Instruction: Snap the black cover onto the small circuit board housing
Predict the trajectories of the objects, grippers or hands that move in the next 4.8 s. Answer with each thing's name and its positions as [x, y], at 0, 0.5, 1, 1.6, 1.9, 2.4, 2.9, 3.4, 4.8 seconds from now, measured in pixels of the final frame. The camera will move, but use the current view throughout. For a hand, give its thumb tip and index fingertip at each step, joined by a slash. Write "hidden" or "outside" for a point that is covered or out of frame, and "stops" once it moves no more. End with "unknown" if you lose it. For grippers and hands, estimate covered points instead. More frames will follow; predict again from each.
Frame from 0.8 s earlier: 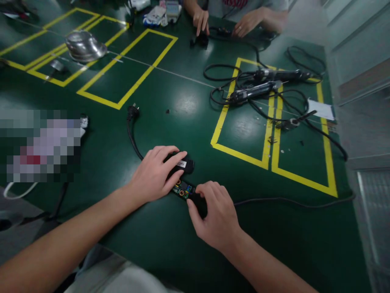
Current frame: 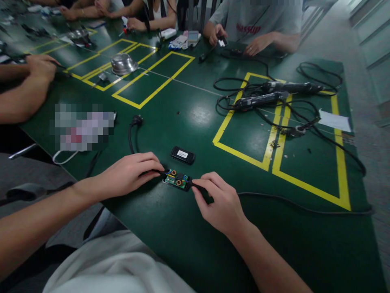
black cover with white label: [183, 155] [183, 155] [183, 155] [183, 155] [183, 155] [183, 155] [183, 155] [183, 156] [182, 167]
left hand: [158, 174]/[163, 174] [159, 176]/[163, 178] [158, 174]/[162, 178] [160, 174]/[162, 178] [161, 174]/[163, 177] [162, 174]/[166, 175] [164, 170]/[166, 171] [182, 162]/[193, 155] [178, 172]/[189, 167]
right hand: [196, 186]/[190, 185] [196, 188]/[190, 188] [194, 190]/[189, 190] [193, 188]/[190, 194] [194, 187]/[191, 192] [194, 187]/[189, 189] [193, 184]/[189, 187] [197, 188]/[195, 172] [186, 186]/[190, 158]

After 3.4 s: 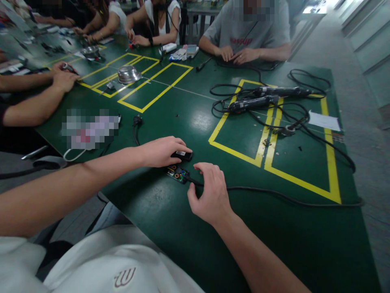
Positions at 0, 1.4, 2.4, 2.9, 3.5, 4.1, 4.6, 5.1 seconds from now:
black cover with white label: [182, 155] [180, 163] [181, 153] stops
left hand: [181, 160]/[192, 155] [176, 168]/[187, 163] [167, 168]/[171, 165] [168, 169]/[169, 169] stops
right hand: [194, 183]/[192, 168] [184, 183]/[188, 156] [190, 180]/[187, 180] stops

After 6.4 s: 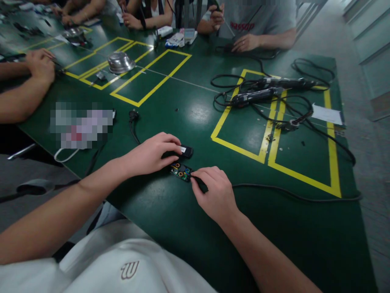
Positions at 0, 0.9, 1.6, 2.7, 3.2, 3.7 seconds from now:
black cover with white label: [182, 151] [182, 171] [184, 151] stops
left hand: [177, 158]/[181, 157] [175, 174]/[186, 170] [176, 156]/[179, 152] [170, 165]/[169, 166] [169, 164]/[169, 167] [175, 161]/[175, 162]
right hand: [194, 177]/[189, 178] [190, 178]/[190, 169] [193, 177]/[195, 175] [194, 178]/[191, 179] [196, 178]/[193, 180] [195, 176]/[194, 180]

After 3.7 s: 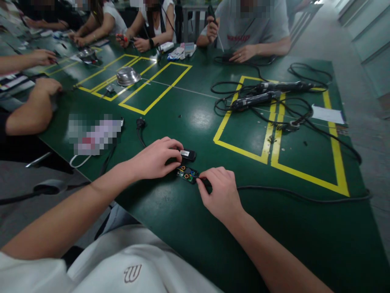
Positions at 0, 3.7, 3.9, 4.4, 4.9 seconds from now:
black cover with white label: [185, 154] [187, 173] [186, 172] [187, 156] [187, 156]
left hand: [179, 164]/[180, 165] [189, 179]/[196, 172] [189, 179]/[195, 170] [179, 163]/[176, 162] [174, 169]/[172, 169]

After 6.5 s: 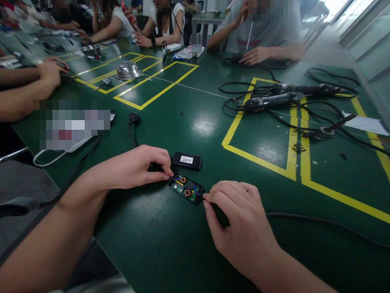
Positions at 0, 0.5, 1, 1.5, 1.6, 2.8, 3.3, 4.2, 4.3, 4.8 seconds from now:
black cover with white label: [187, 161] [187, 161] [186, 187] [185, 186] [185, 186] [183, 160] stops
circuit board housing with power cord: [186, 189] [186, 188] [188, 197] [184, 194] [184, 194] [184, 187] [185, 188] stops
left hand: [172, 177]/[169, 182] [183, 166]/[190, 157] [180, 191]/[194, 179] [184, 195]/[191, 183] [184, 195]/[189, 184] [181, 166]/[182, 158] [173, 179]/[172, 180] [171, 179]/[172, 180] [170, 178]/[172, 179] [174, 178]/[170, 182]
right hand: [210, 198]/[204, 207] [208, 197]/[198, 201] [203, 206]/[203, 190] [197, 197]/[196, 186] [196, 197]/[196, 186] [204, 199]/[201, 200] [202, 196]/[200, 198] [207, 194]/[202, 196] [208, 194]/[202, 197] [208, 194]/[203, 202]

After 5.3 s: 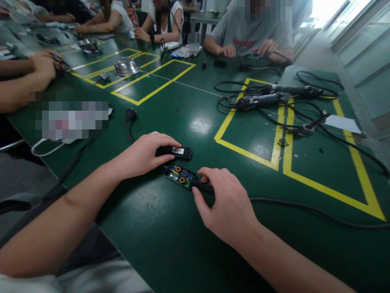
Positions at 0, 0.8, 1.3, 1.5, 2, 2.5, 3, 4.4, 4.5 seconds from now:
black cover with white label: [179, 152] [180, 174] [182, 154] [178, 152] [180, 152] [180, 152] [180, 152] [179, 171] [179, 171]
left hand: [176, 157]/[182, 148] [176, 180]/[188, 173] [177, 160]/[178, 150] [175, 156]/[171, 152] [171, 173]/[167, 171] [172, 172]/[169, 170] [168, 170]/[167, 172] [175, 176]/[185, 166] [175, 177]/[185, 167]
right hand: [197, 187]/[195, 176] [190, 186]/[189, 173] [193, 187]/[196, 169] [194, 186]/[193, 180] [193, 185]/[192, 184] [196, 183]/[193, 184] [199, 184]/[196, 190] [191, 186]/[193, 168] [190, 185]/[191, 169]

